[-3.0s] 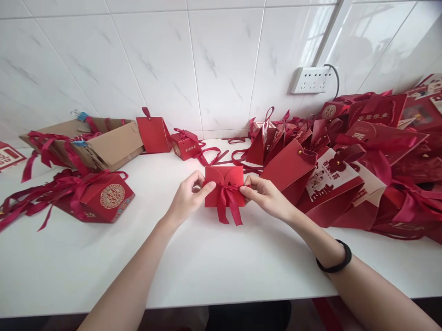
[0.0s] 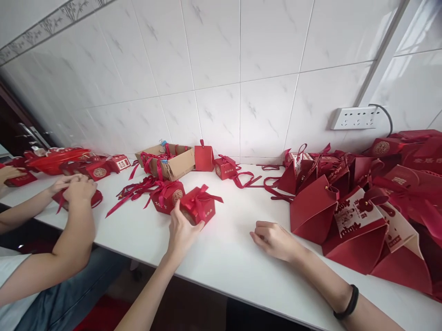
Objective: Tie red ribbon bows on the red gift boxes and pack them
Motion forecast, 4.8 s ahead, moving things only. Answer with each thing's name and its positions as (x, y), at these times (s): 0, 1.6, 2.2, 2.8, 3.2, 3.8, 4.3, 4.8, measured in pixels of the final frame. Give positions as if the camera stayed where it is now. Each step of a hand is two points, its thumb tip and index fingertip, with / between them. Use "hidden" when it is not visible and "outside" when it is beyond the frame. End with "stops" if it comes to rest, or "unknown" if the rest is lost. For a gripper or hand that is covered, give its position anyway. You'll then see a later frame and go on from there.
red gift box with ribbon bow: (198, 207) hidden (177, 195) stops
red gift box with ribbon bow: (225, 167) (229, 163) (254, 217) (251, 201) (252, 200) (251, 211) stops
left hand: (201, 219)/(178, 200) (231, 163)/(222, 152) (247, 223)/(253, 190) (246, 197)/(243, 184) (250, 198)/(244, 184) (241, 210)/(231, 214) (210, 189)/(202, 197) (204, 178)/(204, 183)
right hand: (252, 230)/(264, 245) (245, 235)/(251, 236) (272, 197)/(267, 195) (256, 212)/(264, 194) (267, 203)/(268, 209) (270, 195)/(275, 207) (286, 191)/(292, 201) (300, 181)/(308, 176)

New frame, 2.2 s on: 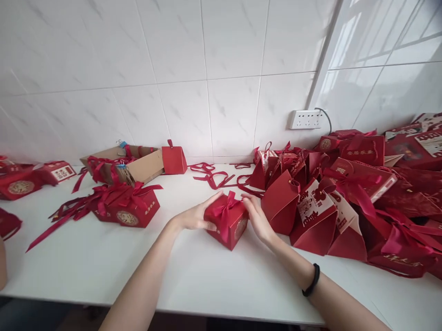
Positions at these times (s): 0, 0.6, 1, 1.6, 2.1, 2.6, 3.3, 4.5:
red gift box with ribbon bow: (227, 222) (221, 205) (222, 204) (219, 217) (213, 218) (214, 217) (214, 221) (210, 225)
left hand: (220, 229)/(226, 192) (218, 201)/(215, 187) (222, 202)/(217, 187) (213, 216)/(202, 222) (178, 197)/(168, 206) (171, 184)/(171, 190) (210, 202)/(203, 201) (203, 212)/(192, 214)
right hand: (244, 197)/(240, 196) (229, 215)/(237, 195) (240, 204)/(241, 210) (242, 196)/(247, 207) (256, 190)/(262, 200) (268, 179)/(274, 173) (226, 205)/(235, 216) (237, 221)/(255, 222)

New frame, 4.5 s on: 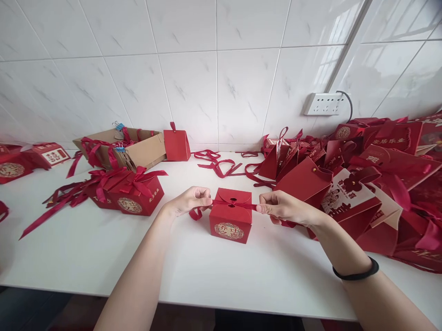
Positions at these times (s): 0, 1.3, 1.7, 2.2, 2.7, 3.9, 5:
red gift box with ribbon bow: (231, 216) (249, 221) (250, 225) stops
left hand: (215, 201)/(201, 203) (223, 209)/(225, 213) (248, 193)/(246, 200) (253, 186)/(244, 187) (238, 195)/(236, 196) (246, 198)/(248, 209) (227, 214)/(225, 221)
right hand: (255, 212)/(274, 213) (246, 196)/(251, 188) (245, 199)/(242, 198) (246, 203)/(243, 208) (248, 199)/(244, 202) (252, 209)/(251, 210) (266, 210)/(262, 214)

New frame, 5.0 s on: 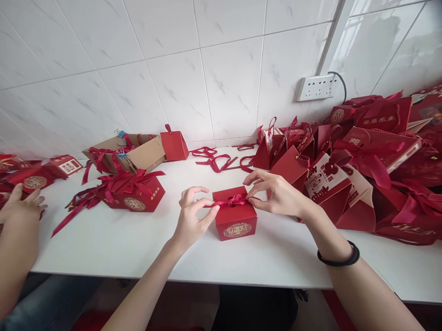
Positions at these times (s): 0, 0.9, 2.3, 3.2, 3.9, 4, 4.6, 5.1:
red gift box with ribbon bow: (235, 215) (237, 216) (242, 223) (241, 222) (240, 223) (240, 223) (239, 226) (234, 220)
left hand: (215, 205)/(215, 211) (220, 213)/(219, 218) (223, 203)/(222, 217) (235, 203)/(227, 199) (221, 212)/(216, 225) (221, 212)/(214, 225) (208, 174)/(206, 181) (220, 209)/(218, 194)
right hand: (249, 199)/(246, 203) (246, 209)/(255, 208) (232, 194)/(237, 199) (251, 212)/(273, 231) (259, 208)/(271, 227) (259, 207)/(272, 227) outside (255, 271)/(244, 240)

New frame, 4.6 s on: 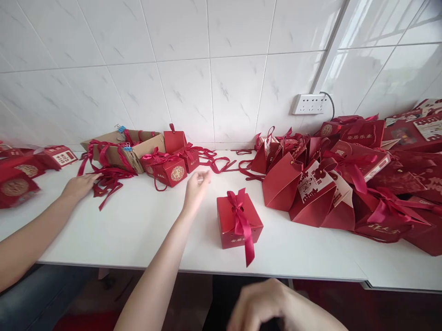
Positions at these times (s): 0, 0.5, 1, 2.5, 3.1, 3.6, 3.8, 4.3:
red gift box with ribbon bow: (238, 221) (233, 216) (236, 216) (233, 185) (232, 184) (232, 184) (232, 184) (237, 188)
left hand: (212, 172)/(209, 179) (223, 204)/(220, 191) (225, 201)/(221, 192) (237, 187)/(226, 175) (237, 183)/(222, 173) (236, 182)/(221, 174) (236, 182)/(221, 173) (242, 186)/(227, 172)
right hand: outside (253, 259)/(243, 233) (246, 230)/(249, 183) (245, 194)/(247, 170) (241, 194)/(251, 202) (241, 201)/(251, 211) (242, 206)/(255, 214) (245, 185)/(255, 190)

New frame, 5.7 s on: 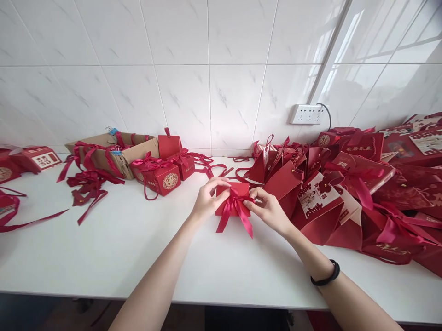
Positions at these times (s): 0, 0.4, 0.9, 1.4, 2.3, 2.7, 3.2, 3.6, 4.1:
red gift box with ribbon bow: (233, 200) (231, 199) (234, 199) (235, 204) (242, 209) (242, 204) (239, 202) stops
left hand: (228, 191)/(230, 188) (222, 187)/(224, 188) (223, 196)/(224, 196) (225, 190)/(217, 198) (233, 193)/(228, 201) (232, 193)/(219, 203) (232, 198)/(223, 208) stops
right hand: (244, 199)/(252, 204) (242, 200)/(251, 207) (245, 198)/(252, 204) (250, 192)/(254, 203) (254, 186)/(250, 191) (256, 187)/(249, 192) (249, 196)/(249, 200) (252, 194)/(257, 208) (250, 196)/(257, 205)

